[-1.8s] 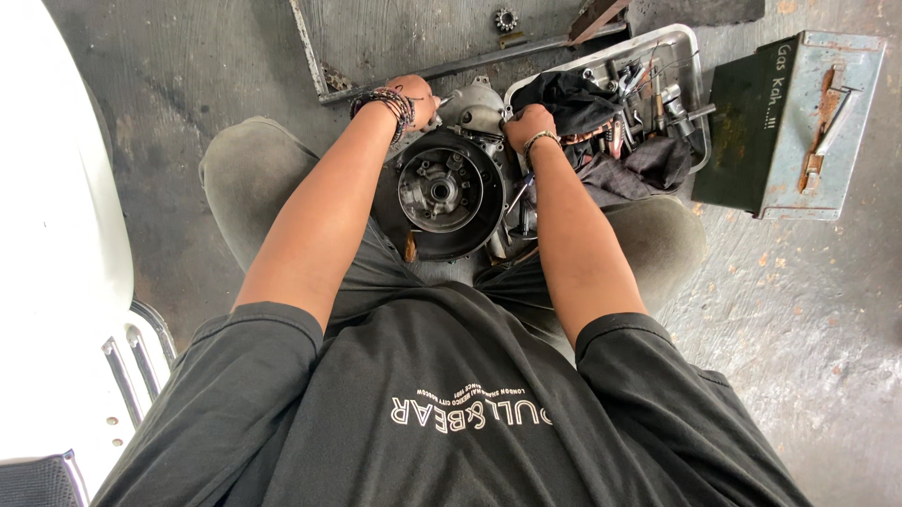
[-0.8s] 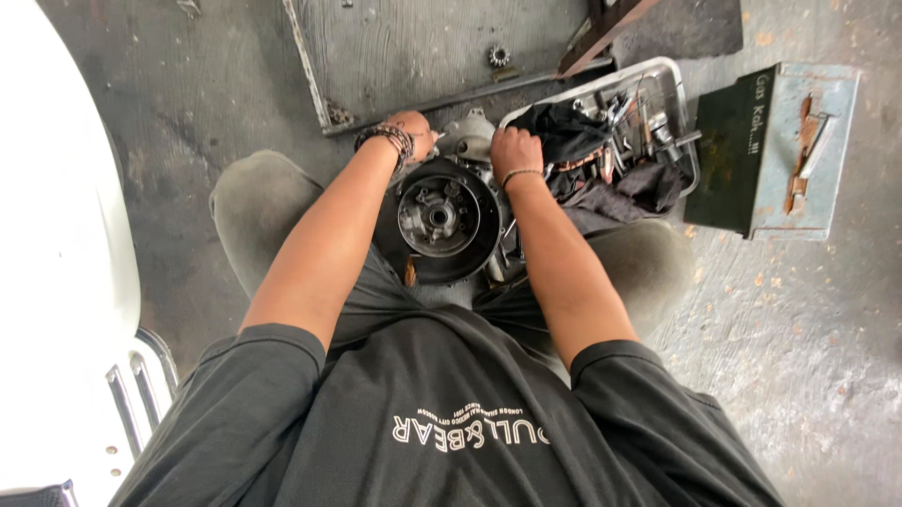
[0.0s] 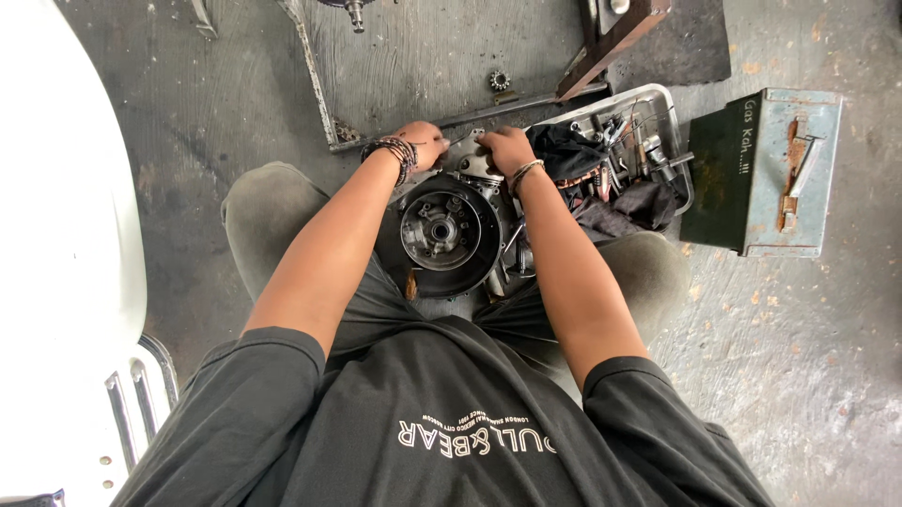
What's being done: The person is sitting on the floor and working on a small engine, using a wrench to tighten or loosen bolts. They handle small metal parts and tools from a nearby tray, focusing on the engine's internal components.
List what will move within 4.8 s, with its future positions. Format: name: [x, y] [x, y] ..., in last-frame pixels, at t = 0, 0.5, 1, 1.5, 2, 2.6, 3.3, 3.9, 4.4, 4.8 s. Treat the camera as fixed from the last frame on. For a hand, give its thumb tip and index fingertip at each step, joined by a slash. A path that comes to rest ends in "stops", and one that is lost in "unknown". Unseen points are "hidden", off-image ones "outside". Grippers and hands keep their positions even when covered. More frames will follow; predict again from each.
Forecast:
small dark metal part: [479, 138] [457, 125] [446, 159] [447, 165] stops
left hand: [447, 140]/[439, 158] [437, 153]/[434, 161] [429, 171]/[426, 182] [426, 168]/[422, 185] [435, 174]/[429, 183] [436, 170]/[433, 180] [438, 169]/[434, 177] [438, 167]/[434, 174] [440, 167]/[428, 177] [438, 165]/[426, 176]
right hand: [477, 138]/[480, 142] [475, 130]/[473, 105] [458, 160]/[460, 146] [455, 169]/[455, 154] [464, 154]/[468, 179] [474, 147]/[473, 171] [471, 148]/[471, 176] [465, 150]/[462, 164] [468, 150]/[462, 166] [477, 144]/[472, 163]

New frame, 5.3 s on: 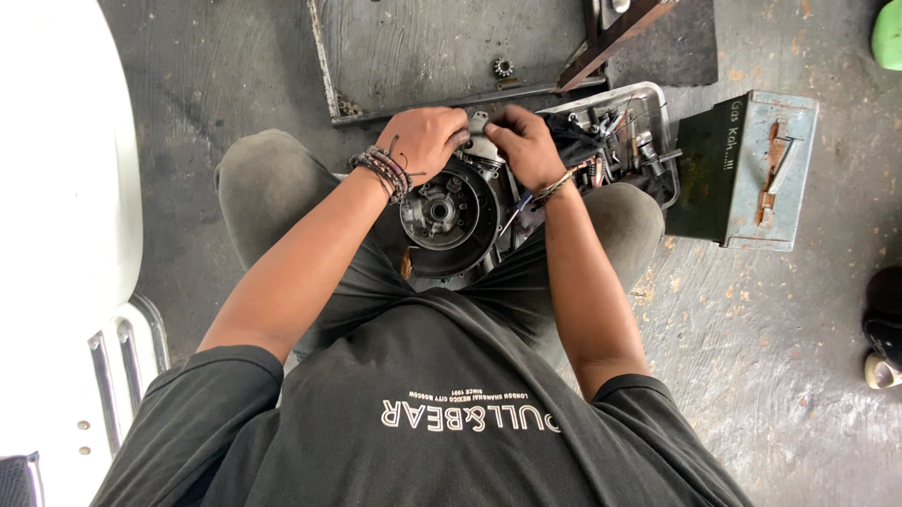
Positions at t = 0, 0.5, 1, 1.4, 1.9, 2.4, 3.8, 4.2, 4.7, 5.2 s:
small dark metal part: [475, 134] [476, 137] [477, 137] [478, 137] [478, 137] [479, 139] [529, 107] [518, 131] [513, 139] [510, 143]
left hand: [467, 128]/[455, 139] [470, 135]/[457, 142] [467, 133]/[458, 141] [467, 132]/[459, 140] [467, 137]/[455, 140] [469, 135]/[463, 140] [421, 206]/[426, 200] [447, 182]/[430, 186] [452, 192]/[434, 194] [459, 200]/[435, 200]
right hand: [488, 123]/[483, 125] [492, 112]/[488, 139] [491, 124]/[487, 142] [491, 120]/[490, 140] [493, 115]/[499, 143] [489, 127]/[488, 145] [517, 114]/[517, 108] [520, 137]/[514, 134] [510, 147]/[507, 139] [507, 148]/[508, 142]

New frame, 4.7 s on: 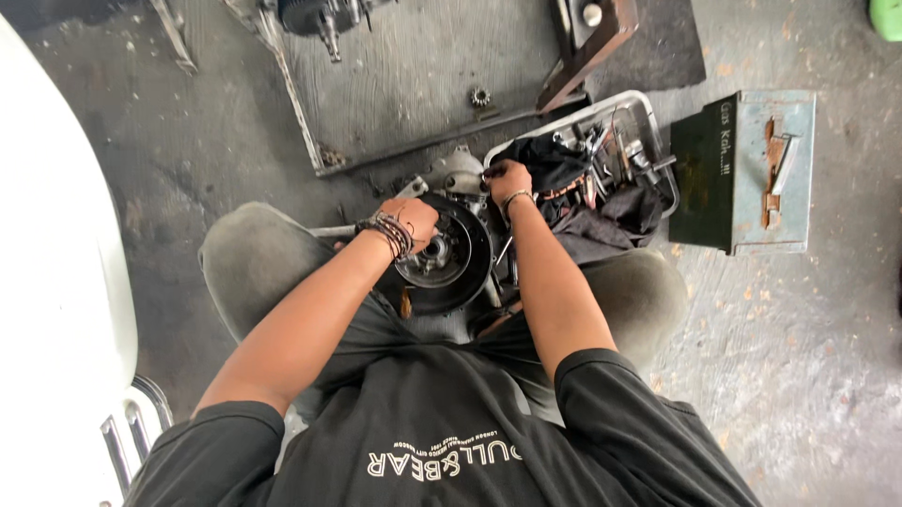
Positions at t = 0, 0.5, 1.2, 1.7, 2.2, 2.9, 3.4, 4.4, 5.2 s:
right hand: [490, 181]/[486, 172] [485, 183]/[487, 176] [484, 187]/[483, 182] [491, 182]/[490, 185] stops

